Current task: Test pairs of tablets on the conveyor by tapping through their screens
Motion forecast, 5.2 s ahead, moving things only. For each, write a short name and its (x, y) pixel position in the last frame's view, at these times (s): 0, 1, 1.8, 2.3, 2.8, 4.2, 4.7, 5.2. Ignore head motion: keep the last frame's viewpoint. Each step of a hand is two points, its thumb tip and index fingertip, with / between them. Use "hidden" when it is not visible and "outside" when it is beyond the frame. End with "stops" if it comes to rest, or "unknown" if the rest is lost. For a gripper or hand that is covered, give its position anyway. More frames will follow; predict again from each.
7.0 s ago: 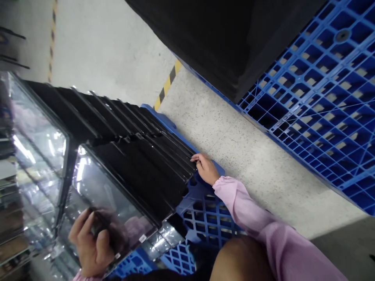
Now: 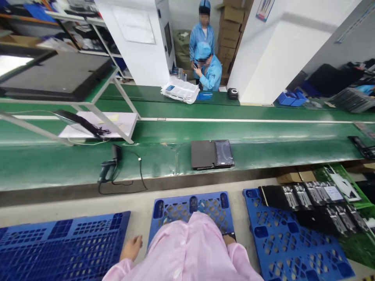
black notched foam sheet: (210, 154) (211, 154) (216, 158) (233, 154) (232, 150) (234, 152) (231, 146) (216, 159)
black tablet with white label: (223, 152) (224, 152) (230, 153) (246, 152) (244, 149) hidden hidden hidden
black notched foam sheet: hidden hidden (204, 162) (204, 162) (204, 162) (213, 157) (211, 153) hidden
left hand: (143, 236)/(142, 243) (197, 159)/(194, 161) (205, 170)/(198, 169) (220, 164)/(214, 159) (221, 161)/(216, 157) (199, 159)/(195, 158) (222, 156)/(215, 155) unknown
right hand: (218, 227)/(222, 230) (230, 153)/(231, 157) (234, 154)/(235, 157) (251, 154)/(252, 159) (249, 150)/(250, 153) (246, 148)/(252, 151) unknown

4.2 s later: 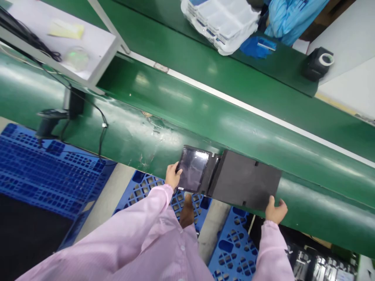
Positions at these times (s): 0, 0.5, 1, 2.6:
black notched foam sheet: (246, 182) (247, 183) (212, 179) outside
left hand: (184, 169)/(182, 162) (221, 187)/(214, 172) unknown

